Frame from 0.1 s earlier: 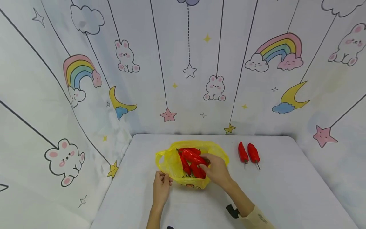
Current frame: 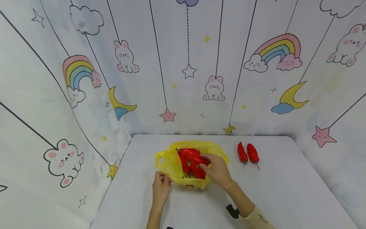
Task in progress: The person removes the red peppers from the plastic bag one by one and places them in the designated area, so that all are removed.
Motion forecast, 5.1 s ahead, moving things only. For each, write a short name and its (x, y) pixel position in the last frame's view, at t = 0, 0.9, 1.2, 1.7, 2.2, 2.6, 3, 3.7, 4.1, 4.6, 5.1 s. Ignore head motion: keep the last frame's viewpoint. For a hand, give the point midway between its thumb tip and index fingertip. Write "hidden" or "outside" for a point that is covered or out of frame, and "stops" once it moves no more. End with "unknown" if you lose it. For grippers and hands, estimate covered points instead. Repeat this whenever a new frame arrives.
red pepper: (194, 158) (214, 144) (223, 140) (234, 138) (243, 139) (253, 141) (258, 144) (262, 150) (263, 150) (260, 151) (259, 151)
right hand: (201, 162) (220, 150) (229, 147) (240, 145) (250, 146) (259, 147) (264, 150) (269, 157) (270, 158) (267, 158) (266, 158)

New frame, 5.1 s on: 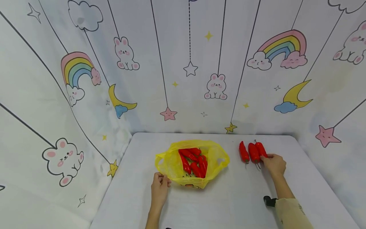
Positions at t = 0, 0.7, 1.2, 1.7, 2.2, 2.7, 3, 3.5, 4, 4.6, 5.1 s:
right hand: (268, 158) (268, 157) (268, 151) (264, 140) (254, 135) (237, 135) (227, 138) (213, 143) (202, 152) (196, 163) (197, 168)

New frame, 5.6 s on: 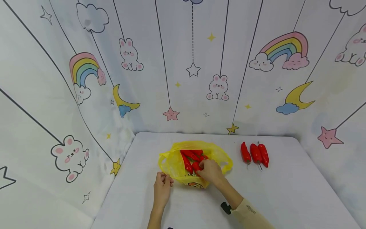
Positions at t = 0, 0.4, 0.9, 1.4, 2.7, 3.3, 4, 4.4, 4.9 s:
red pepper: (197, 168) (196, 168) (197, 169) (198, 169) (202, 155) (208, 148) (225, 144) (236, 145) (248, 146)
right hand: (199, 171) (200, 170) (201, 172) (202, 172) (206, 154) (213, 146) (231, 141) (241, 141) (254, 143)

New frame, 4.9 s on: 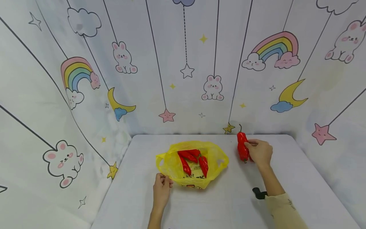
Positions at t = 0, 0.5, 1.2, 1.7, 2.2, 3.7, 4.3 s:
red pepper: (243, 145) (253, 146) (265, 151) (267, 152) (269, 154) stops
right hand: (249, 142) (260, 144) (273, 150) (274, 151) (276, 154) (278, 152) (274, 144)

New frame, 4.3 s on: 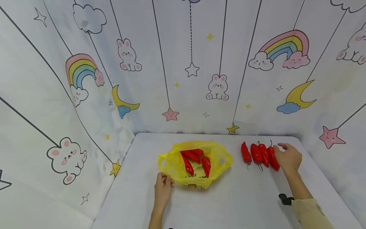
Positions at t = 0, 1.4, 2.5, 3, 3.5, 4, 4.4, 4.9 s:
right hand: (280, 146) (230, 135) (203, 158) (200, 154) (200, 152) (201, 154) (200, 154) (202, 151)

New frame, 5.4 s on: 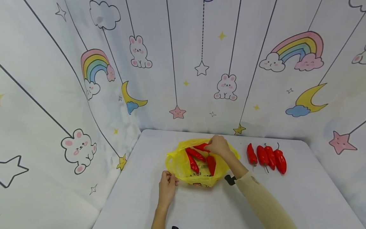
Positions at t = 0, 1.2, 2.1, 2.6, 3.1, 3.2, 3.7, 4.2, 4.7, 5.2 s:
red pepper: (203, 147) (209, 146) (220, 146) (233, 146) (245, 150) (249, 152) (264, 159) (275, 166) (284, 174) (290, 178)
right hand: (208, 148) (219, 150) (228, 154) (240, 154) (254, 159) (257, 161) (273, 169) (284, 175) (293, 183) (299, 189)

